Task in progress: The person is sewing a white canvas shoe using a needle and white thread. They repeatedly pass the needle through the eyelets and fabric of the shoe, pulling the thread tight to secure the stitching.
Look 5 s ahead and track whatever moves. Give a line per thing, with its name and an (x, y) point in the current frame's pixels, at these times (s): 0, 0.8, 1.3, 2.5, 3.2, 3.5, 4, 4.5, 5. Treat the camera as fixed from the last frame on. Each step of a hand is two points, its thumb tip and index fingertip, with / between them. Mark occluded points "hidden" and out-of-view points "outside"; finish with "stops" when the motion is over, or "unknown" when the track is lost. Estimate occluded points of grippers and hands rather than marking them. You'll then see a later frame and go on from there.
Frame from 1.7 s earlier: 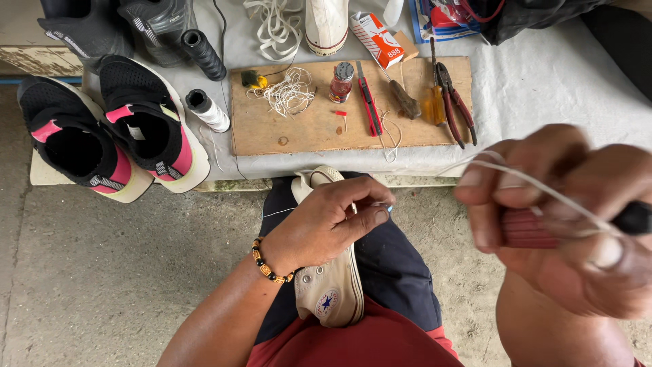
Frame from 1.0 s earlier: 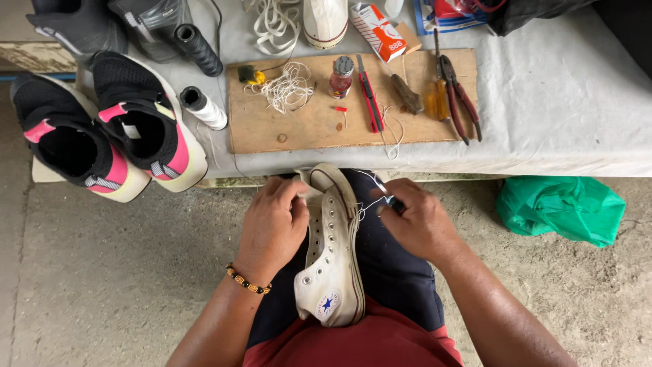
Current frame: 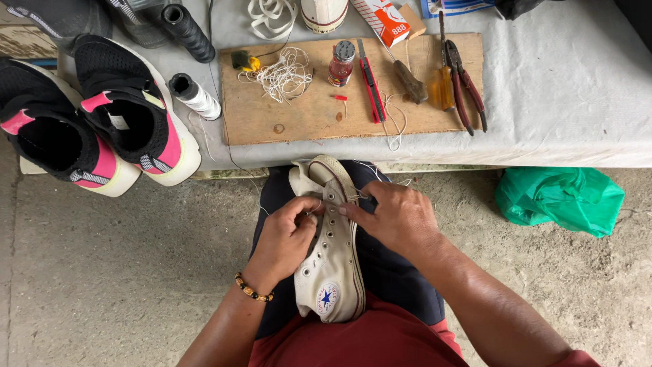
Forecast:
sewing awl with red and black handle: (377, 198) (362, 203) (412, 171) (362, 207) hidden hidden hidden hidden hidden
white sewing thread: (361, 195) (356, 193) (371, 180) (369, 165) stops
left hand: (313, 216)/(323, 202) (307, 207)/(294, 223) (322, 205)/(320, 201) (340, 225)/(339, 210) (341, 225)/(341, 209) (343, 224)/(341, 208) (340, 226)/(340, 211) stops
right hand: (345, 206)/(367, 196) (340, 202)/(362, 205) (392, 167)/(395, 166) (365, 215)/(353, 199) (360, 203)/(355, 201) (355, 201)/(350, 199) (352, 196)/(348, 194) stops

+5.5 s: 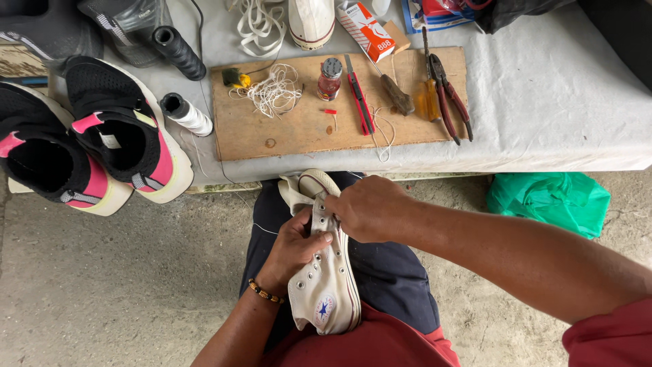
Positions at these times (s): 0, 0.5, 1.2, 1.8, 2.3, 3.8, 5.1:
sewing awl with red and black handle: hidden hidden hidden hidden (377, 218) (379, 216) (389, 195)
white sewing thread: (263, 228) (296, 227) (359, 179) (358, 200) (354, 214) (358, 207) (341, 200)
left hand: (338, 234)/(335, 221) (279, 238)/(280, 233) (325, 223)/(332, 210) (319, 218)/(327, 208) (301, 220)/(303, 211) (276, 216)/(269, 197) (345, 184)/(351, 180)
right hand: (338, 211)/(329, 201) (340, 209)/(347, 198) (343, 209)/(350, 206) (341, 214)/(378, 198) (369, 205)/(360, 217) (376, 219)/(366, 224) (366, 195)/(364, 193)

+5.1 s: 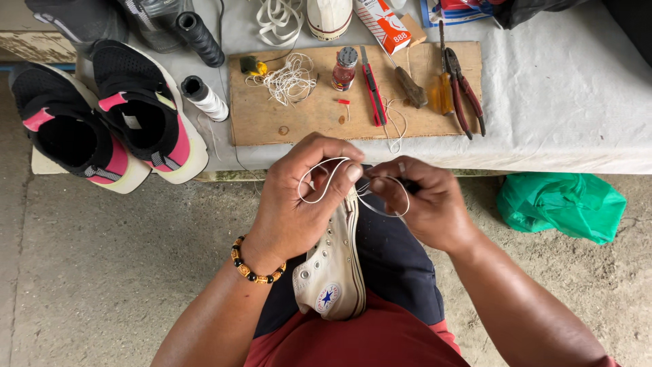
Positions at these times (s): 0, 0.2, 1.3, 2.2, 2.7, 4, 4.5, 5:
sewing awl with red and black handle: (399, 185) (458, 183) (368, 209) (366, 211) (365, 211) (373, 214) stops
white sewing thread: (351, 187) (365, 191) (356, 200) (358, 200) (359, 200) (366, 186) stops
left hand: (357, 168)/(363, 165) (357, 179)/(360, 177) (311, 215)/(313, 202) (308, 220)/(313, 204) (318, 213)/(299, 224) (344, 227)/(344, 216) stops
right hand: (376, 184)/(375, 182) (428, 190)/(426, 181) (352, 208)/(348, 190) (345, 212)/(367, 207) (342, 211)/(364, 209) (368, 216)/(354, 199) stops

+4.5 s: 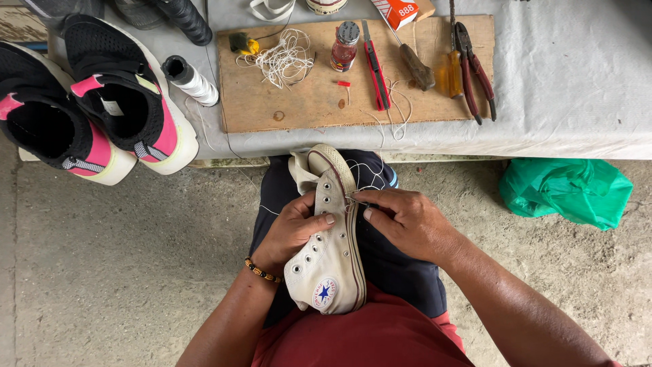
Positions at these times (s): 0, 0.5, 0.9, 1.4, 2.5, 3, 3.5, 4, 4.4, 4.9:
white sewing thread: (367, 176) (367, 176) (367, 176) (367, 176) (367, 176) (306, 207) (360, 167) (362, 176) (367, 176) (360, 191)
left hand: (340, 220)/(341, 206) (338, 221)/(339, 206) (338, 221)/(339, 204) (339, 222)/(340, 204) (338, 219)/(339, 206) (292, 217)/(292, 212) (325, 202)/(338, 192) (325, 208)/(340, 200) (329, 199)/(336, 192) (277, 198)/(278, 189)
right hand: (367, 209)/(355, 193) (370, 208)/(355, 194) (367, 203)/(352, 198) (358, 208)/(358, 198) (356, 204)/(352, 201) (353, 197)/(359, 189) (353, 189)/(352, 188) (348, 199)/(378, 193) (353, 201)/(356, 218) (369, 209)/(361, 202)

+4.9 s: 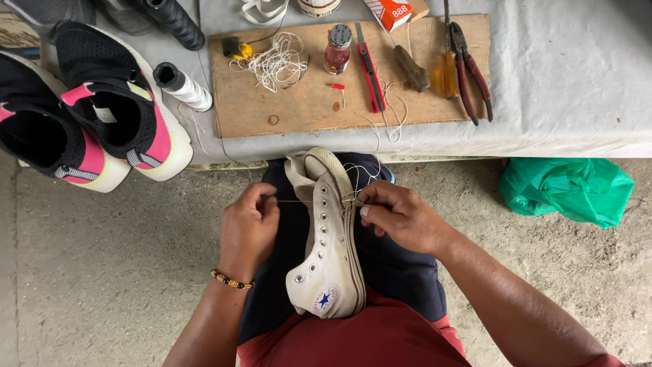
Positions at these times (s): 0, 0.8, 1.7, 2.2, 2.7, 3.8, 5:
sewing awl with red and black handle: (375, 207) (372, 199) (398, 204) (396, 190) (402, 179) (371, 206) (400, 211)
white sewing thread: (357, 194) (356, 189) (356, 182) (374, 184) (377, 174) (354, 197) (360, 206)
left hand: (273, 201)/(274, 193) (278, 202)/(277, 185) (367, 175)/(370, 174) (326, 172)/(342, 139) (386, 176)/(393, 168) (314, 211)/(305, 210) (332, 215)/(330, 213)
right hand: (366, 212)/(357, 205) (371, 199)/(365, 191) (378, 210)/(381, 217) (365, 194)/(361, 187) (381, 189)/(380, 173) (342, 211)/(364, 208) (393, 227)/(396, 191)

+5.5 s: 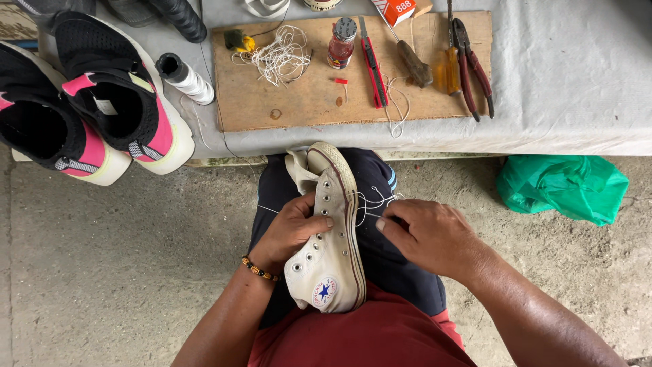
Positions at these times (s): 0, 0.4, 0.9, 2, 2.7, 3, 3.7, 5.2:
sewing awl with red and black handle: (392, 220) (378, 214) (360, 215) (366, 212) (366, 213) (377, 209) (371, 207) hidden
left hand: (338, 223)/(339, 212) (342, 215)/(342, 208) (343, 196)/(337, 204) (343, 191)/(338, 199) (346, 197)/(340, 201) (345, 197)/(341, 199) (339, 200)/(339, 201) (337, 206)/(337, 200)
right hand: (383, 220)/(381, 217) (370, 220)/(359, 199) (369, 227)/(347, 206) (367, 213)/(354, 199) (367, 217)/(351, 201) (372, 212)/(359, 194) (371, 206)/(354, 194) (349, 205)/(344, 195)

